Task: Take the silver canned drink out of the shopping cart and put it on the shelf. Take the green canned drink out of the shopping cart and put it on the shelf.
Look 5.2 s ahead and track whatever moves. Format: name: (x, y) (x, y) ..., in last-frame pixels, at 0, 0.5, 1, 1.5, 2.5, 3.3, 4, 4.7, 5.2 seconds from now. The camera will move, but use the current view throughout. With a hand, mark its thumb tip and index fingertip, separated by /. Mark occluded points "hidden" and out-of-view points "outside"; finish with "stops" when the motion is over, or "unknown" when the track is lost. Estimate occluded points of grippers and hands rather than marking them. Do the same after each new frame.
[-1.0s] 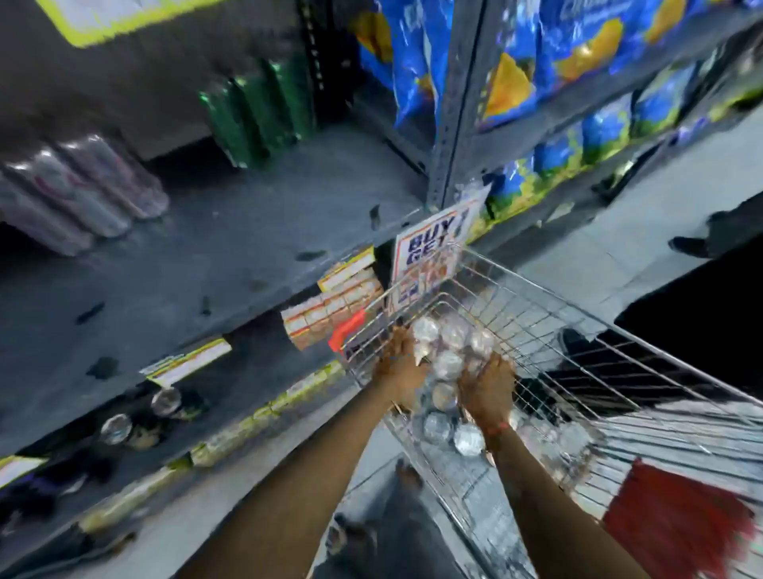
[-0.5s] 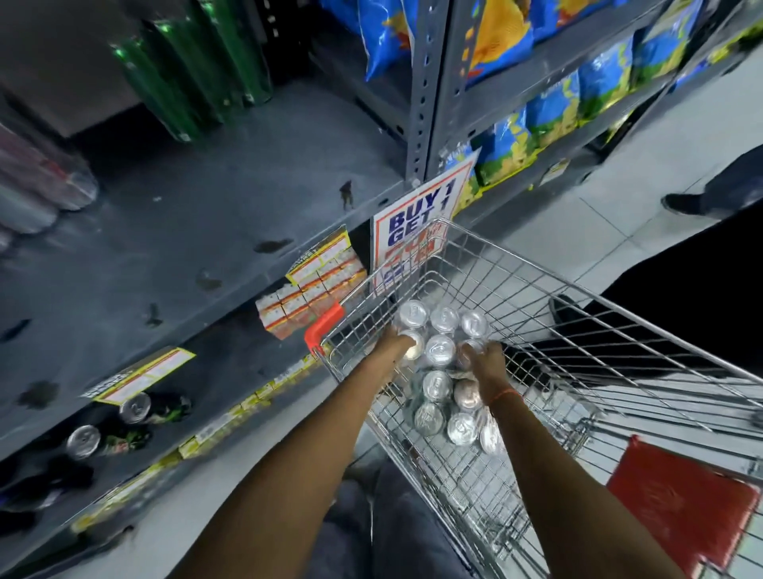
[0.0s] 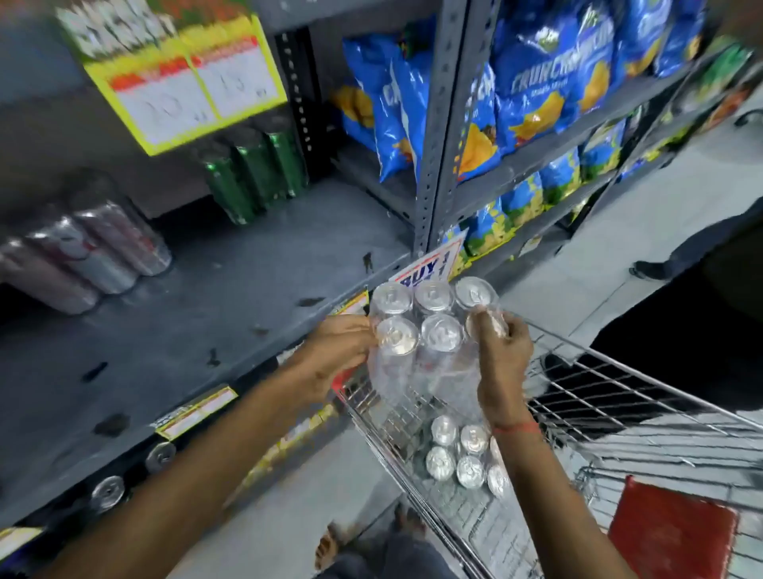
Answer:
silver can six-pack: (432, 337) (262, 299) (125, 332) (95, 348) stops
green can six-pack: (467, 457) hidden hidden hidden (469, 449) (383, 263) (272, 232) (319, 228) (324, 229)
left hand: (380, 344)/(390, 336) (135, 320)/(144, 302) outside (189, 357)/(135, 328) (452, 434)/(447, 438) (330, 236)/(320, 255) (260, 267)/(254, 256) (318, 290)/(296, 282) (323, 287)/(301, 280)
right hand: (478, 310)/(488, 311) (265, 252)/(279, 257) (85, 302)/(95, 300) (214, 299)/(221, 273) (476, 457)/(487, 475) (439, 223)/(435, 231) (314, 195)/(313, 204) (360, 195)/(358, 207) (370, 188)/(363, 195)

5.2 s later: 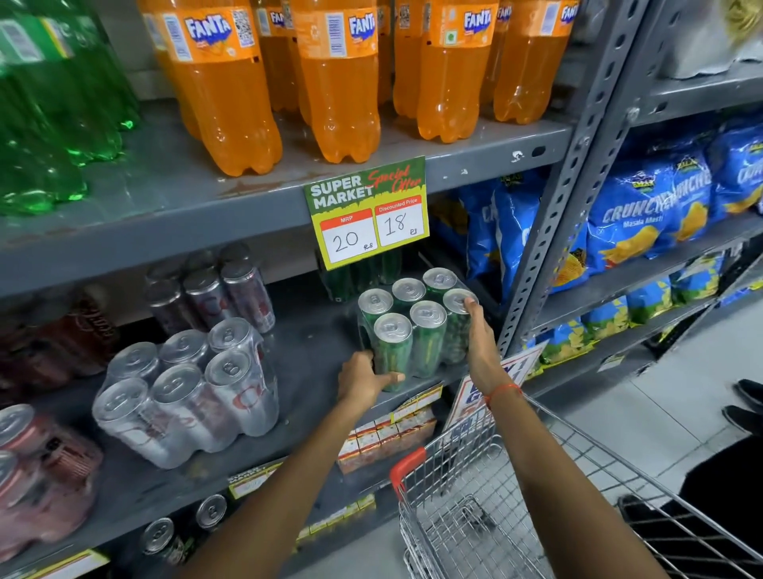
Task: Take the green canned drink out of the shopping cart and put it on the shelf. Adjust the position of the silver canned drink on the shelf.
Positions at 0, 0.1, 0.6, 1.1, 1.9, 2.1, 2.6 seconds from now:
silver can six-pack: (188, 392) (188, 392) (188, 392) (188, 392) (226, 397) (230, 395) (230, 391)
left hand: (406, 379)/(385, 366) (406, 380)/(384, 367) (404, 375)/(378, 360) (180, 397)/(89, 386) (205, 452)/(186, 426) stops
right hand: (466, 297)/(454, 299) (468, 296)/(455, 300) (470, 301)/(473, 310) (243, 385)/(270, 350) (267, 414)/(271, 384) (268, 412)/(278, 380) (270, 407)/(281, 376)

